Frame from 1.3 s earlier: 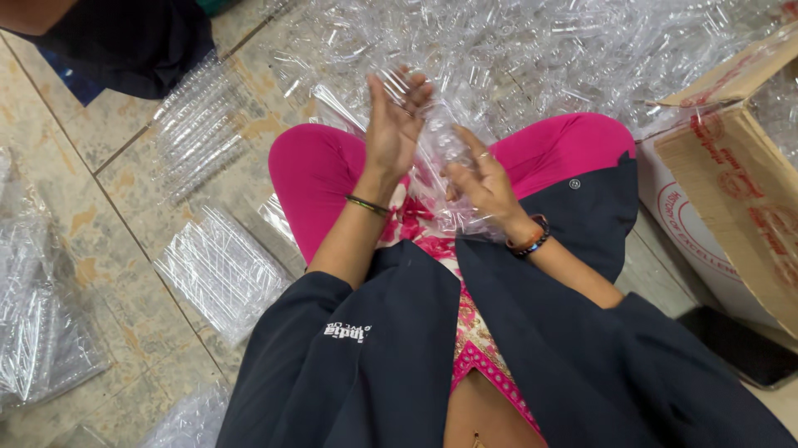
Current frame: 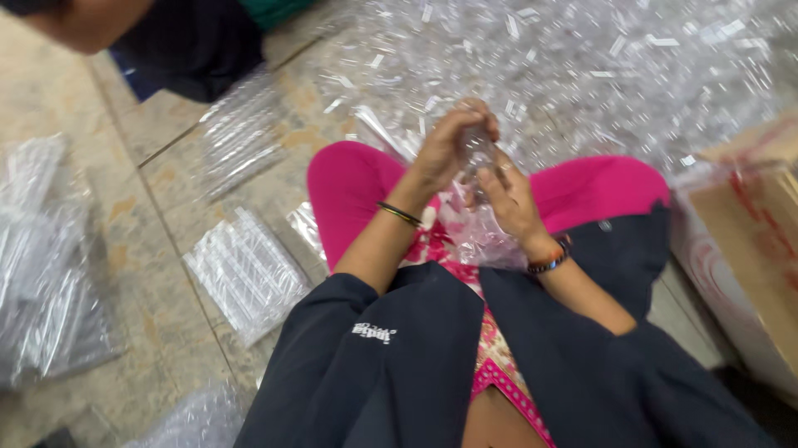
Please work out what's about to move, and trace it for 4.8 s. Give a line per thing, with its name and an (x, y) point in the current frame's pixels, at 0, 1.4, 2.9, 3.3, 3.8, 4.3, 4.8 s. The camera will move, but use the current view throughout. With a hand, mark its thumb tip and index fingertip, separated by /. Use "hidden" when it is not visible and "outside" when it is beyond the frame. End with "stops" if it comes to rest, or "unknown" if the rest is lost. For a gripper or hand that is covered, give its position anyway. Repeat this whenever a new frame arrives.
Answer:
long stack of clear plastic caps: (475, 149) (473, 161) (478, 132) (465, 141) (469, 150) (523, 110) (467, 141)
left hand: (477, 112)/(485, 116) (484, 99)/(500, 81) (481, 152)/(459, 121) (456, 118)/(480, 109) (449, 122)/(471, 110) (455, 151)/(470, 121) (459, 118)/(473, 101)
right hand: (484, 173)/(476, 148) (500, 150)/(479, 141) (496, 137)/(508, 108) (481, 170)/(468, 158) (475, 172)/(464, 165) (558, 91)/(528, 84) (480, 152)/(458, 144)

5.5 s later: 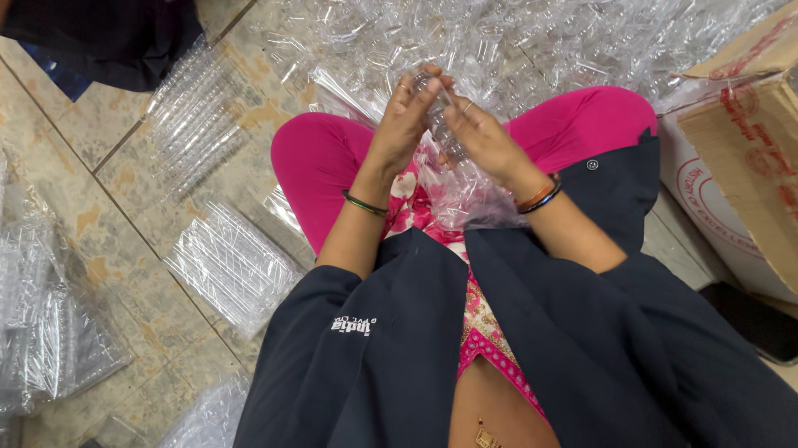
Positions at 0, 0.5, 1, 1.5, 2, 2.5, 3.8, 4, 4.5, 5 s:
long stack of clear plastic caps: (440, 118) (467, 161) (461, 206) (475, 205) (452, 197) stops
small bunch of clear plastic caps: hidden hidden (484, 44) (484, 29) (472, 85) (470, 99) (453, 113) (447, 122) (472, 136) (476, 133)
left hand: (429, 86)/(435, 72) (438, 174)/(440, 137) (438, 178)/(427, 138) (457, 202)/(453, 164) (453, 79)/(470, 54) (439, 88)/(444, 86) (440, 125)/(428, 88) (443, 116)/(454, 101) (443, 115)/(426, 109) (439, 120)/(435, 107)
right hand: (469, 99)/(446, 91) (515, 107)/(496, 131) (469, 27)/(473, 31) (452, 31)/outside (485, 113)/(485, 67) (477, 129)/(489, 95) (449, 135)/(465, 96) (460, 144)/(451, 111) (460, 150)/(473, 117) (465, 143)/(480, 115)

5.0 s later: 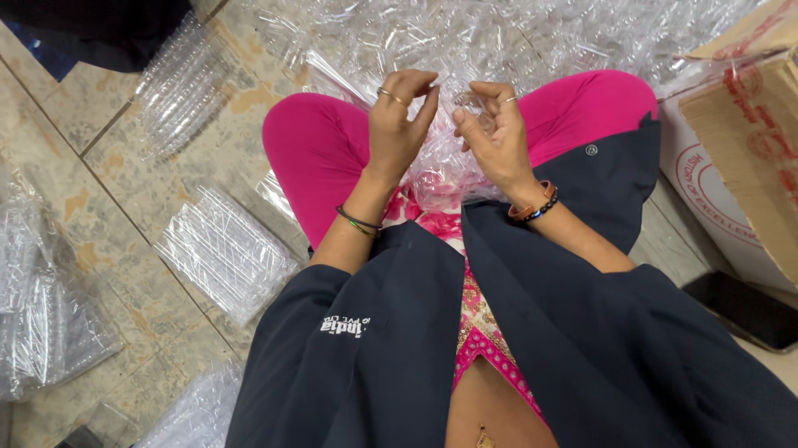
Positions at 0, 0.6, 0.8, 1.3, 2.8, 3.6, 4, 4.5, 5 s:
long stack of clear plastic caps: (436, 174) (436, 174) (436, 174) (436, 174) (436, 174) (436, 174) (436, 174) (474, 167) (438, 143)
small bunch of clear plastic caps: (471, 106) (502, 91) (506, 92) (505, 69) (501, 28) (477, 66) (486, 91) (544, 100) hidden
left hand: (434, 91)/(429, 75) (466, 67)/(469, 54) (471, 64)/(469, 52) (478, 38)/(474, 29) (450, 118)/(453, 96) (455, 70)/(455, 59) (455, 49)/(446, 63) (437, 191)/(431, 160) (420, 168)/(408, 130)
right hand: (460, 116)/(476, 87) (489, 96)/(505, 74) (488, 94)/(508, 74) (488, 72)/(511, 54) (485, 24)/(489, 20) (479, 83)/(491, 47) (474, 101)/(481, 72) (547, 103)/(559, 81) (495, 115)/(501, 82)

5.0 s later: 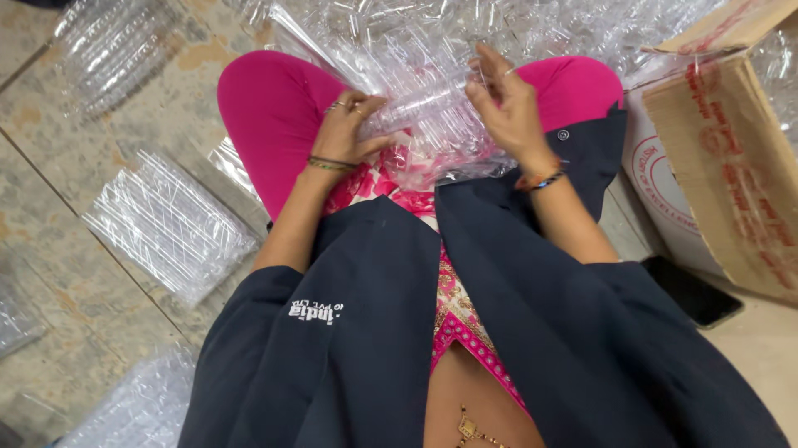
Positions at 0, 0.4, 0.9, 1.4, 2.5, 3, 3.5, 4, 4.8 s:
long stack of clear plastic caps: (421, 106) (421, 78) (441, 67) (445, 61) outside outside outside (499, 56) (511, 114)
left hand: (392, 141)/(381, 99) (372, 116)/(371, 100) (390, 112)/(381, 89) (365, 81)/(393, 91) (368, 39)/(348, 24) (422, 35)/(408, 1) (426, 71)/(409, 47) (434, 69)/(421, 11) (435, 145)/(435, 121)
right hand: (473, 88)/(481, 53) (482, 40)/(483, 20) (472, 60)/(535, 4) (445, 85)/(540, 4) outside (451, 54)/(473, 10) outside (487, 79)/(513, 6) (458, 138)/(489, 110)

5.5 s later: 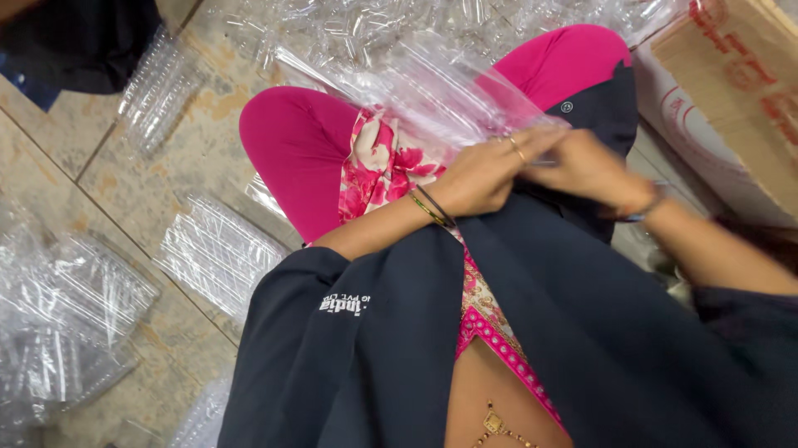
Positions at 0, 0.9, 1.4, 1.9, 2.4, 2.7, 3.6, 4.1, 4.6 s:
clear plastic bag of cap stacks: (455, 97) (434, 97) stops
short stack of clear plastic caps: hidden hidden hidden hidden outside (468, 37) (452, 99) (458, 36) (412, 92)
left hand: (501, 172)/(558, 131) (344, 74)/(343, 41) outside outside outside/(477, 16) (454, 62)/(442, 16) (441, 95)/(453, 60) (376, 102)/(389, 40) (397, 73)/(415, 62)
right hand: (531, 174)/(526, 145) (378, 34)/(376, 17) (222, 38)/(211, 14) outside (471, 6)/outside (474, 67)/(488, 6) (457, 126)/(476, 87) (469, 50)/(449, 36) (430, 86)/(403, 77)

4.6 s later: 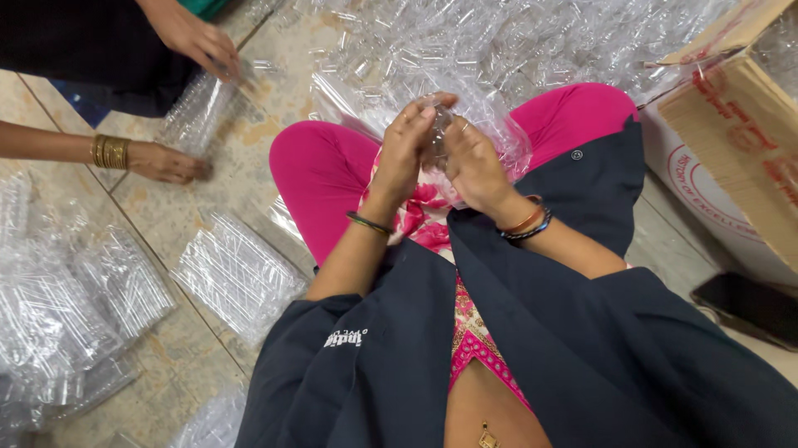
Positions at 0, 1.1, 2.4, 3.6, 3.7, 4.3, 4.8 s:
short stack of clear plastic caps: (438, 131) (356, 57) (443, 57) (511, 64) (500, 77) (445, 111) (486, 131)
left hand: (424, 113)/(442, 104) (329, 21)/(342, 22) (434, 58)/(443, 37) (411, 97)/(392, 74) (405, 99)/(385, 79) (444, 122)/(425, 89) (469, 174)/(455, 108)
right hand: (455, 127)/(429, 116) (438, 58)/(420, 50) (469, 46)/(454, 54) (482, 84)/(501, 52) (476, 95)/(502, 57) (463, 132)/(465, 101) (484, 130)/(480, 111)

